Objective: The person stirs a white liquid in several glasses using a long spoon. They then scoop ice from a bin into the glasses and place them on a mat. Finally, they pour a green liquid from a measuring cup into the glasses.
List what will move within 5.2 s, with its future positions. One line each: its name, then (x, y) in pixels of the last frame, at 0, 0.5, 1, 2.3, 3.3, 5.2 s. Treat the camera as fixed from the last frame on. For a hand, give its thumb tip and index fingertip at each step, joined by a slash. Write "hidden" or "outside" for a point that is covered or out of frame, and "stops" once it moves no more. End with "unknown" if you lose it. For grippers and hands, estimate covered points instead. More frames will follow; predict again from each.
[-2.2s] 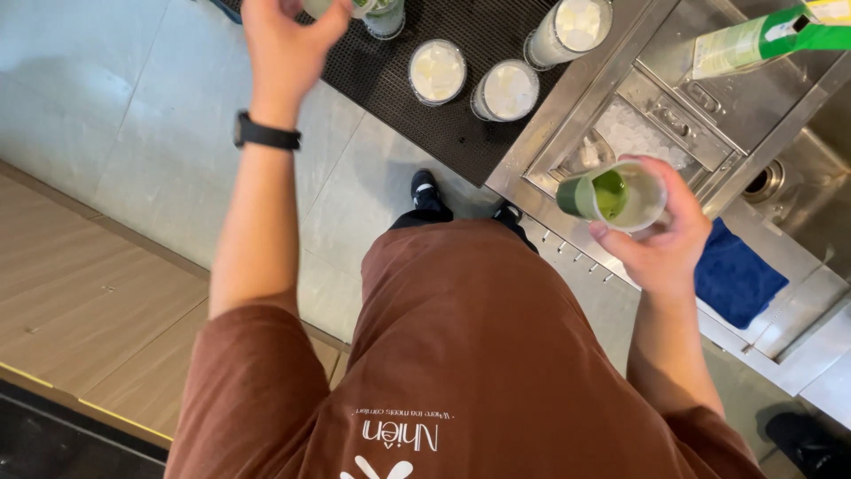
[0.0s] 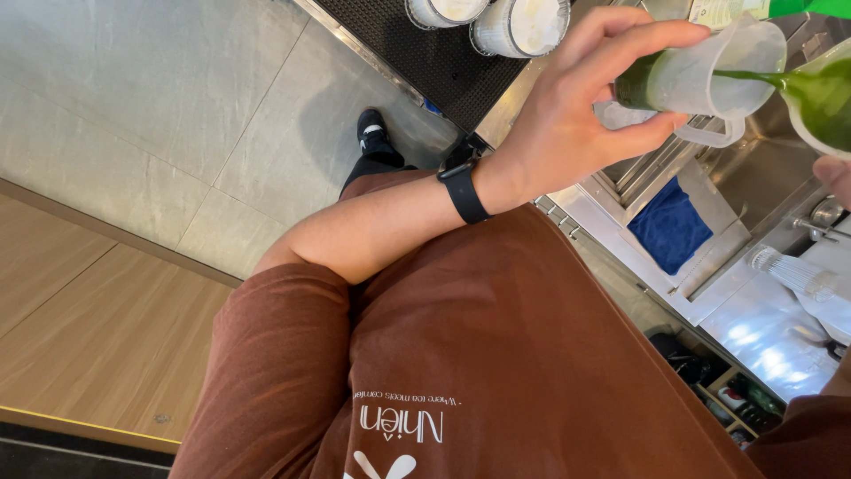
small clear plastic measuring cup: (702, 77) (706, 77) (622, 49) outside outside (670, 81)
left hand: (670, 117)/(694, 42) (671, 122)/(700, 46) (602, 94)/(605, 15) outside outside (641, 122)/(664, 50)

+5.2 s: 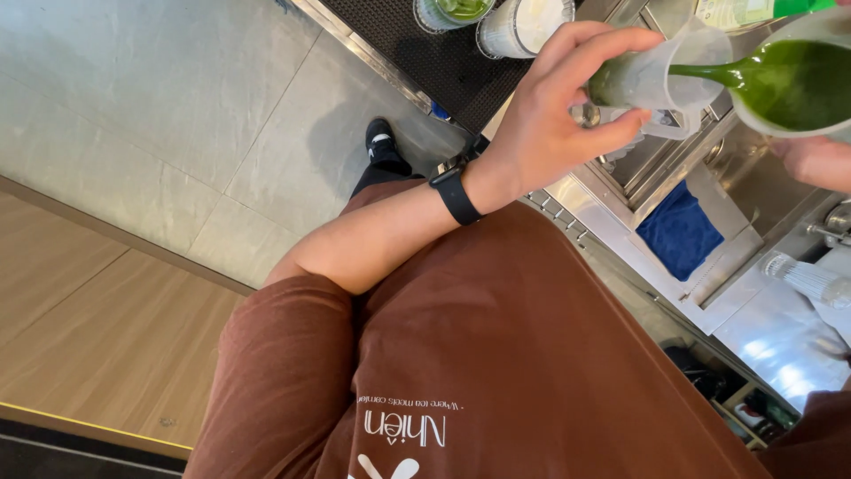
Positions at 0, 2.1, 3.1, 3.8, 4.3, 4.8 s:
small clear plastic measuring cup: (662, 75) (644, 73) (504, 22) (507, 19) (516, 16) (535, 14)
left hand: (635, 117)/(655, 44) (616, 118)/(631, 46) (484, 53)/outside (484, 48)/outside (489, 42)/outside (504, 41)/outside

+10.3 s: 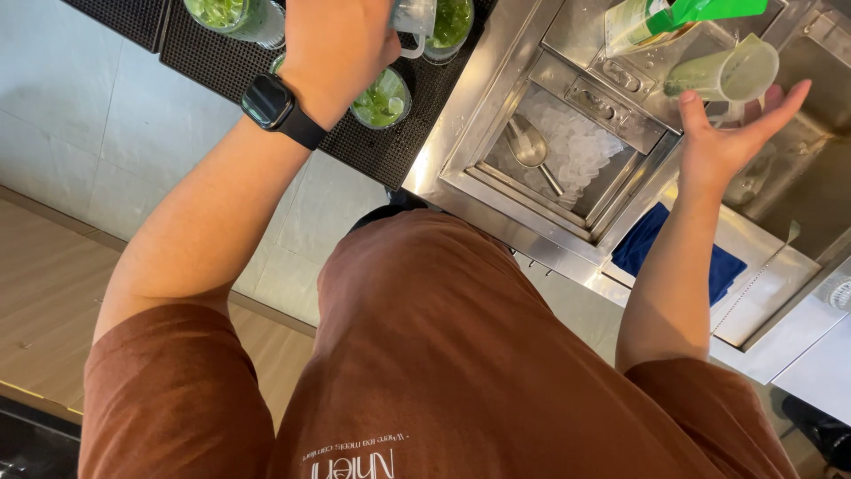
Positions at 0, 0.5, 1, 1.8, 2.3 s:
tall glass of iced drink: (448, 27) (448, 27) (448, 27) (465, 26) (476, 23)
right hand: (690, 92)/(805, 86) (656, 149)/(754, 155) (583, 150)/(659, 126) (435, 71)/outside (433, 55)/(468, 7)

